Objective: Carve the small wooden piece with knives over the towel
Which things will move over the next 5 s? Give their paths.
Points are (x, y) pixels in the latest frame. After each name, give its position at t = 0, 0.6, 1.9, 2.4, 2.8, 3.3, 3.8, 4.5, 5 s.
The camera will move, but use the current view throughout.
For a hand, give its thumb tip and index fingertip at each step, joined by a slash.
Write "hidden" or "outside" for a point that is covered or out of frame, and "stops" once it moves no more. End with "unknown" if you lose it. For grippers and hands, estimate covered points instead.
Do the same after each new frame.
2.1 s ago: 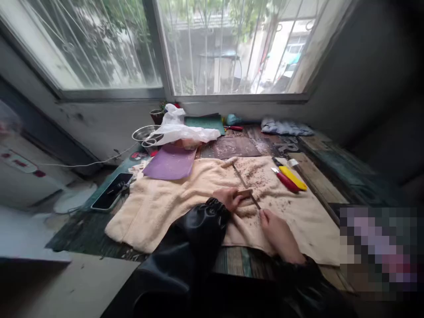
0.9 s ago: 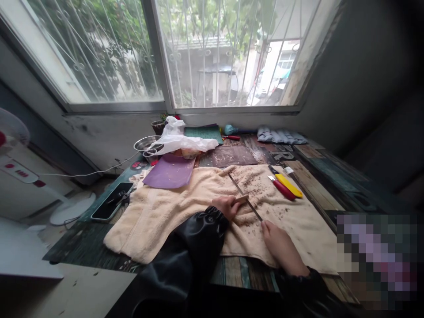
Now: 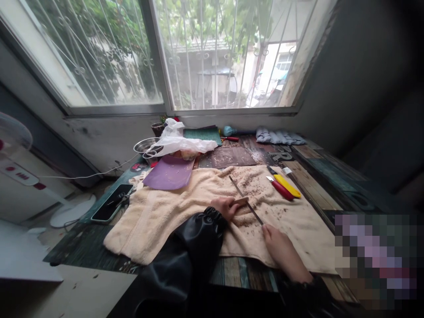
right hand: (263, 227)/(261, 235) (259, 223)/(257, 231) (257, 219)/(256, 228) (263, 228)/(262, 237) (260, 224)/(260, 233) (260, 222)/(259, 232) (258, 219)/(256, 228) (264, 230)/(263, 240) (263, 229)/(262, 240)

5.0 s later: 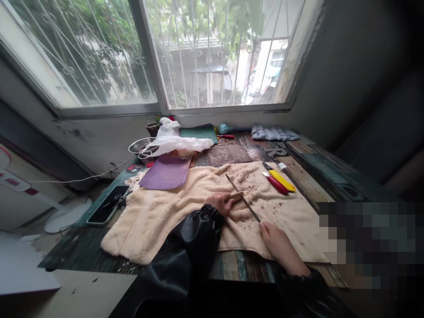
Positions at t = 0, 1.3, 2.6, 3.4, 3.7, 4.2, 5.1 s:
long thin metal file: (249, 208) (246, 200) (250, 205) (244, 198) (250, 205) (249, 206) (246, 200)
left hand: (234, 199)/(230, 196) (236, 202)/(232, 200) (237, 202)/(232, 199) (238, 205)/(233, 204) (238, 205)/(234, 204) (238, 204)/(233, 201) (238, 205)/(234, 206)
right hand: (260, 223)/(259, 233) (255, 214)/(253, 222) (259, 221)/(259, 231) (252, 210)/(251, 219) (259, 221)/(259, 231) (258, 222)/(257, 231) (254, 213)/(254, 224)

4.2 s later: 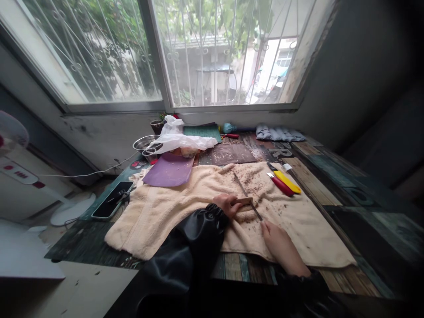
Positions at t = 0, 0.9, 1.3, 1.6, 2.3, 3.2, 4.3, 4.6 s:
long thin metal file: (253, 207) (250, 201) (254, 207) (249, 200) (252, 207) (252, 210) (246, 196) (248, 199)
right hand: (262, 224)/(260, 232) (258, 214)/(258, 225) (265, 224)/(264, 235) (259, 215)/(258, 225) (262, 224)/(263, 236) (262, 228)/(259, 236) (253, 208)/(251, 216) (254, 212)/(253, 219)

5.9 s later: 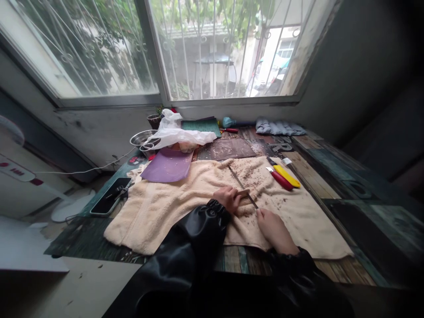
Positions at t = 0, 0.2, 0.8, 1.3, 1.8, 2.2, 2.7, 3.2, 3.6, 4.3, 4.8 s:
right hand: (258, 211)/(256, 220) (257, 210)/(255, 219) (255, 207)/(253, 215) (259, 211)/(257, 220) (262, 219)/(262, 229) (256, 209)/(255, 218) (255, 208)/(254, 216) (255, 208)/(253, 217) (258, 213)/(256, 222) (254, 210)/(252, 217) (260, 219)/(260, 232)

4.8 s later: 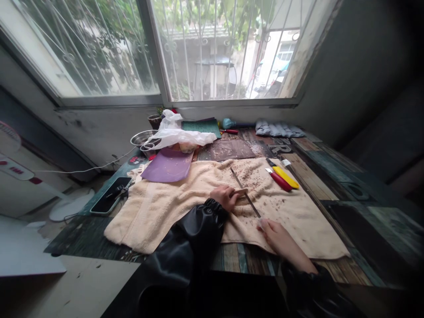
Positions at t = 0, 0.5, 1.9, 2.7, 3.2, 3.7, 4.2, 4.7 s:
right hand: (259, 219)/(259, 232) (265, 228)/(265, 239) (257, 220)/(254, 227) (257, 216)/(255, 223) (257, 213)/(255, 221) (261, 219)/(260, 230) (262, 223)/(260, 232) (263, 225)/(261, 235)

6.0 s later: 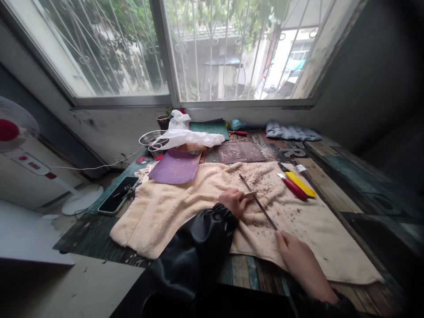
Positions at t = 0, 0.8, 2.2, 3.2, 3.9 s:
long thin metal file: (265, 213) (261, 206) (262, 208) (263, 211) (260, 204)
small wooden piece: (249, 195) (253, 199) (256, 203) (251, 198) (255, 204)
left hand: (248, 199)/(244, 199) (252, 203)/(247, 203) (253, 207)/(249, 205) (249, 201)/(245, 199) (253, 207)/(249, 206)
right hand: (278, 234)/(278, 247) (271, 226)/(269, 235) (271, 224)/(270, 237) (272, 229)/(271, 242) (269, 222)/(266, 231)

